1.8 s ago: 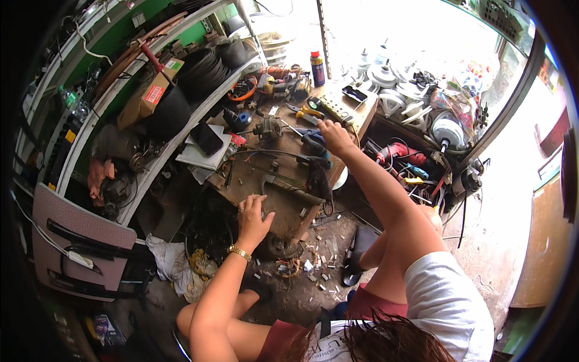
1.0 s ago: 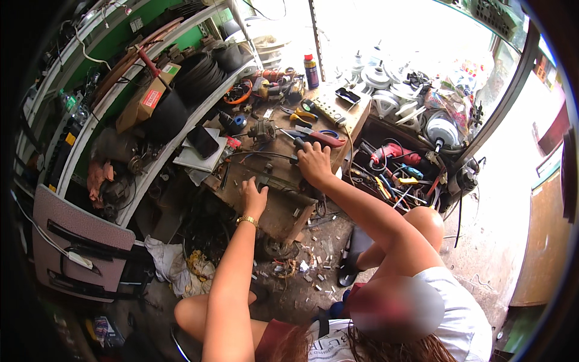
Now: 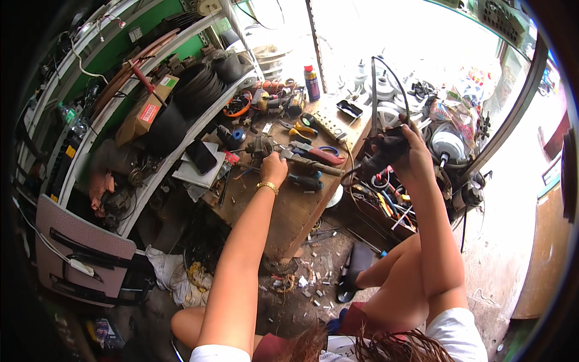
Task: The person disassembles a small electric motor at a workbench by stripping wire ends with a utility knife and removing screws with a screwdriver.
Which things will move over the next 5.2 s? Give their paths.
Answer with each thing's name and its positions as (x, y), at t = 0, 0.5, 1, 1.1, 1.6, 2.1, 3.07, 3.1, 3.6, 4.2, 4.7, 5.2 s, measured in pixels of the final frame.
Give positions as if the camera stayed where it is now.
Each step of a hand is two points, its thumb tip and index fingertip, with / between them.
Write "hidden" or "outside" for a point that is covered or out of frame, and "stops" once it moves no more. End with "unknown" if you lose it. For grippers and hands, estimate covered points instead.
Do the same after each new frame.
small metal electric motor: (261, 145) (266, 142) (195, 182) (188, 204) (229, 238) (249, 241) (256, 230) (257, 230) (258, 228) stops
bow saw with dark wrapped handle: (391, 140) (383, 130) (307, 213) (299, 223) (282, 189) (294, 185) (273, 199) stops
long screwdriver with blue and black handle: (298, 152) (298, 152) (298, 152) (298, 152) (298, 152) (298, 152) (298, 152) (301, 164) (315, 186) (294, 258) (295, 256) (312, 224)
screwdriver with gray and teal handle: (293, 178) (293, 178) (293, 178) (293, 178) (278, 204) (254, 185) (247, 208) stops
left hand: (284, 158)/(278, 157) (274, 141)/(252, 136) (194, 174)/(183, 170) (188, 195)/(178, 188) (237, 236)/(223, 224) (265, 242)/(244, 226) (272, 233)/(253, 218) (273, 232)/(254, 218) (274, 230)/(254, 217) (273, 229)/(252, 212) (273, 231)/(252, 212) (276, 231)/(262, 212)
right hand: (405, 126)/(400, 117) (382, 133)/(374, 122) (314, 225)/(308, 213) (307, 230)/(302, 218) (291, 190)/(287, 183) (272, 183)/(270, 180) (310, 159)/(310, 155) (310, 159)/(311, 155) (336, 190)/(334, 184) (331, 267)/(318, 247) (328, 255)/(318, 245) (331, 229)/(332, 213)

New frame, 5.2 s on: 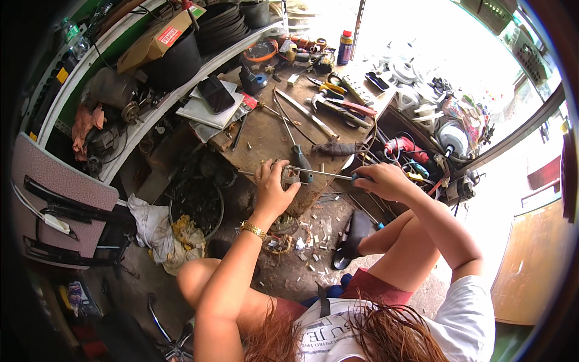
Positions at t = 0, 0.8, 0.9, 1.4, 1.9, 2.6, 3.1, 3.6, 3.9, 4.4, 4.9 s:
long screwdriver with blue and black handle: (355, 178) (361, 163) (368, 166) (370, 171) (378, 178) (368, 173) (362, 162) (349, 170) (347, 166) (356, 162) (297, 127)
right hand: (358, 188)/(358, 174) (334, 170)/(336, 161) (330, 167)/(334, 160) (320, 167)/(325, 163) (315, 174)/(321, 168) (313, 168)/(321, 157) (317, 158)/(322, 152) (290, 161)/(298, 157) (292, 163)/(301, 156) (305, 169)/(311, 163) (261, 136)/(266, 126)

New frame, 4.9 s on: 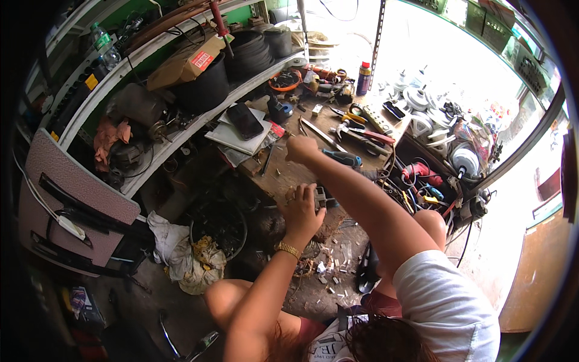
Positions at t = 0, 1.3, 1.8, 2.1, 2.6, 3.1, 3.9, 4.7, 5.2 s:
small metal electric motor: (318, 197) (311, 203) (309, 205) (309, 207) (308, 209) (309, 210) (310, 209) (311, 208) (313, 196)
long screwdriver with blue and black handle: (328, 155) (383, 201) (373, 237) (370, 238) (369, 236) (370, 224) (369, 232) (368, 215) (373, 203)
left hand: (323, 209)/(313, 187) (311, 219)/(301, 187) (309, 222)/(308, 190) (309, 223)/(307, 192) (308, 226)/(310, 192) (308, 226)/(310, 192) (310, 227)/(312, 192) (309, 225)/(309, 190) (314, 215)/(306, 181)
right hand: (289, 163)/(294, 153) (393, 221)/(384, 198) (383, 249)/(375, 230) (380, 250)/(371, 231) (378, 236)/(365, 234) (379, 232)/(368, 218) (376, 235)/(361, 228) (382, 229)/(365, 214) (366, 209)/(367, 198)

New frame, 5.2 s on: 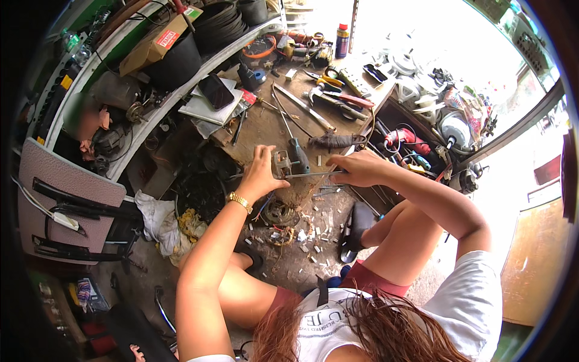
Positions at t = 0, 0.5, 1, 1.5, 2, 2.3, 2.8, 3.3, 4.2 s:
long screwdriver with blue and black handle: (343, 171) (350, 162) (355, 158) (355, 159) (355, 156) (354, 159) (356, 160) (332, 162) (349, 98)
left hand: (283, 184)/(273, 150) (278, 184)/(271, 150) (280, 180)/(273, 148) (277, 174)/(272, 147) (275, 165)/(271, 147) (277, 164)/(271, 146) (284, 174)/(272, 150) (281, 185)/(270, 150) (281, 166)/(267, 148)
right hand: (335, 177)/(337, 166) (326, 171)/(330, 164) (323, 173)/(323, 162) (322, 173)/(323, 163) (316, 169)/(318, 159) (316, 173)/(316, 165) (308, 164)/(311, 154) (290, 175)/(289, 168) (295, 106)/(294, 101)

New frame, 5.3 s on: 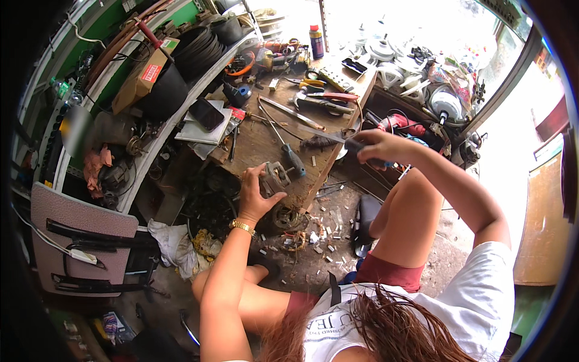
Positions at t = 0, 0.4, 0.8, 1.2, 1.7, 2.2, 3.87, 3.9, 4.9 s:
small metal electric motor: (273, 179) (277, 186) (278, 184) (280, 187) (281, 190) (278, 182) stops
long screwdriver with blue and black handle: (352, 144) (345, 182) (347, 188) (345, 184) (345, 183) (341, 167) (325, 202) (325, 202) (346, 136)
left hand: (286, 193)/(265, 164) (288, 197)/(272, 170) (291, 196)/(275, 170) (291, 201)/(277, 170) (291, 205)/(280, 173) (290, 197)/(277, 167) (283, 186)/(277, 173) stops
right hand: (357, 155)/(348, 145) (359, 188)/(344, 174) (362, 193)/(348, 180) (359, 186)/(344, 179) (356, 182)/(342, 175) (344, 174)/(346, 157) (332, 207)/(336, 196) (327, 208)/(332, 199) (346, 144)/(345, 132)

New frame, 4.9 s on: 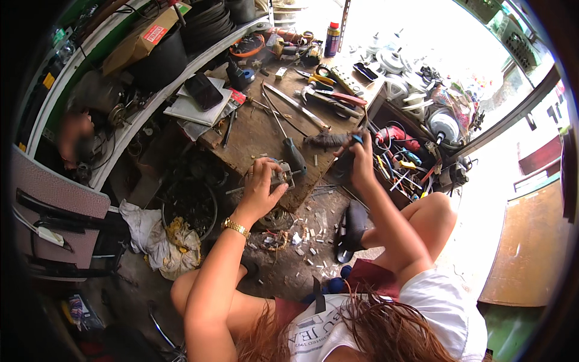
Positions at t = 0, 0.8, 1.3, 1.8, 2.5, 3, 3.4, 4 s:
long screwdriver with blue and black handle: (354, 140) (348, 177) (342, 176) (342, 167) (355, 159) (353, 159) (354, 160) (358, 150)
left hand: (285, 184)/(277, 169) (287, 184)/(277, 172) (287, 184)/(277, 171) (287, 185)/(276, 170) (283, 177)/(278, 169) (281, 174)/(277, 170) (281, 173)/(277, 170) (289, 187)/(277, 169)
right hand: (352, 148)/(352, 136) (345, 178)/(346, 175) (340, 180)/(342, 179) (332, 176)/(336, 168) (319, 173)/(321, 166) (319, 180)/(318, 168) (314, 180)/(314, 168) (308, 173)/(310, 164)

